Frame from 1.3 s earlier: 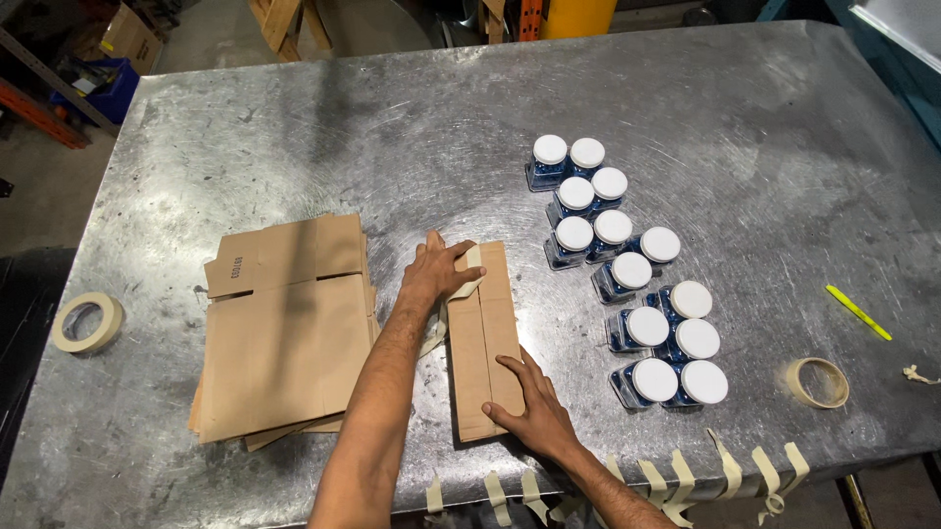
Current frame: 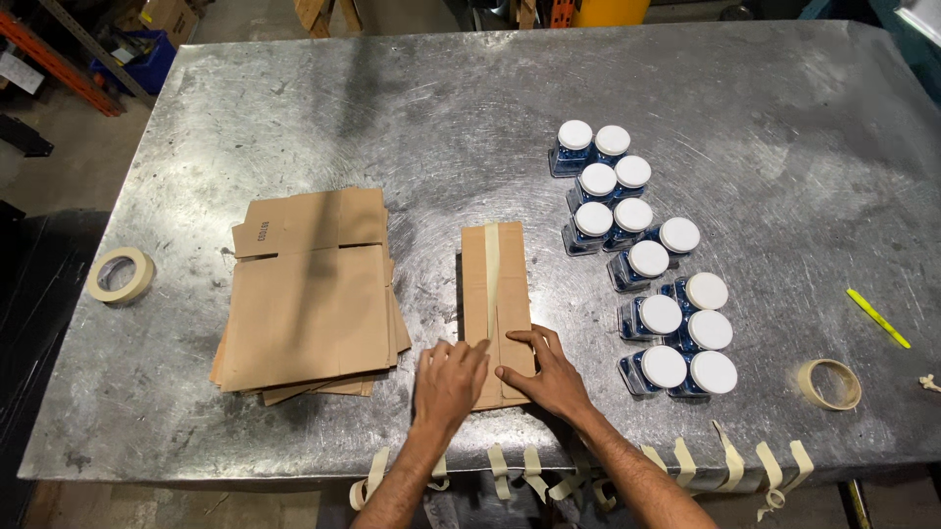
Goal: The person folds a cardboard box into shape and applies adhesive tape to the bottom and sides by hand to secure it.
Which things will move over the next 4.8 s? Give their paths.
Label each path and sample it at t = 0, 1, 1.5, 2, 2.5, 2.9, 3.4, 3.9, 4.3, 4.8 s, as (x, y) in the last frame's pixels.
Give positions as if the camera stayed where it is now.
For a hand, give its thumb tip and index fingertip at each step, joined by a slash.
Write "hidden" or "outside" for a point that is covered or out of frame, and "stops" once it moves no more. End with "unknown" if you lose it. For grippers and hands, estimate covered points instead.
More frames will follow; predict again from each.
left hand: (484, 357)/(486, 346) (493, 396)/(496, 376) (491, 395)/(495, 377) (508, 403)/(505, 386) (505, 393)/(497, 385) (506, 406)/(504, 355) (503, 415)/(504, 354) (489, 410)/(507, 376) (480, 408)/(507, 390) (503, 407)/(506, 388)
right hand: (498, 372)/(508, 337) (521, 342)/(510, 338) (518, 313)/(509, 278) (512, 304)/(496, 283) (508, 306)/(492, 284) (494, 280)/(484, 253) (473, 247)/(480, 220) (478, 314)/(486, 277) (483, 335)/(485, 297) (480, 288)/(483, 252)

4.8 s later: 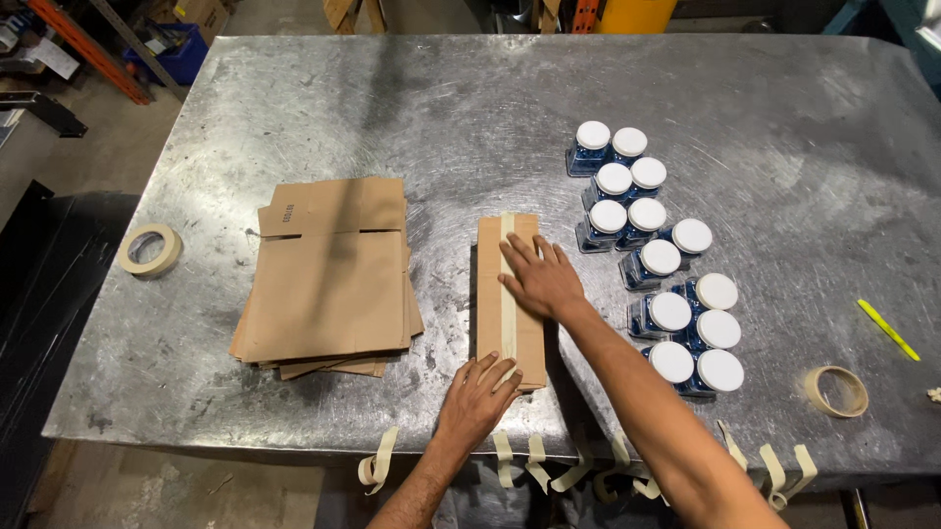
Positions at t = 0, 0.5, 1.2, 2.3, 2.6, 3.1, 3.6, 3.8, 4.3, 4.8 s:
narrow brown cardboard box: (510, 303) (509, 305) (519, 305) (509, 167) (516, 136) (520, 131) (518, 134) (521, 136) (521, 140) (528, 145)
long strip of masking tape: (509, 300) (508, 303) (521, 300) (509, 164) (514, 134) (519, 127) (515, 129) (520, 131) (522, 133) (530, 135)
left hand: (514, 391)/(518, 372) (516, 390)/(518, 374) (531, 397)/(491, 342) (506, 217)/(481, 207) (512, 180)/(487, 175) (517, 172)/(491, 176) (516, 174)/(494, 173) (512, 180)/(494, 173) (514, 187)/(491, 180) (520, 209)/(494, 199)
right hand: (497, 274)/(501, 241) (483, 243)/(497, 211) (527, 366)/(551, 337) (515, 214)/(539, 206) (528, 183)/(545, 179) (537, 180)/(550, 176) (533, 184)/(550, 181) (532, 185)/(550, 181) (530, 196)/(553, 185) (537, 226)/(561, 206)

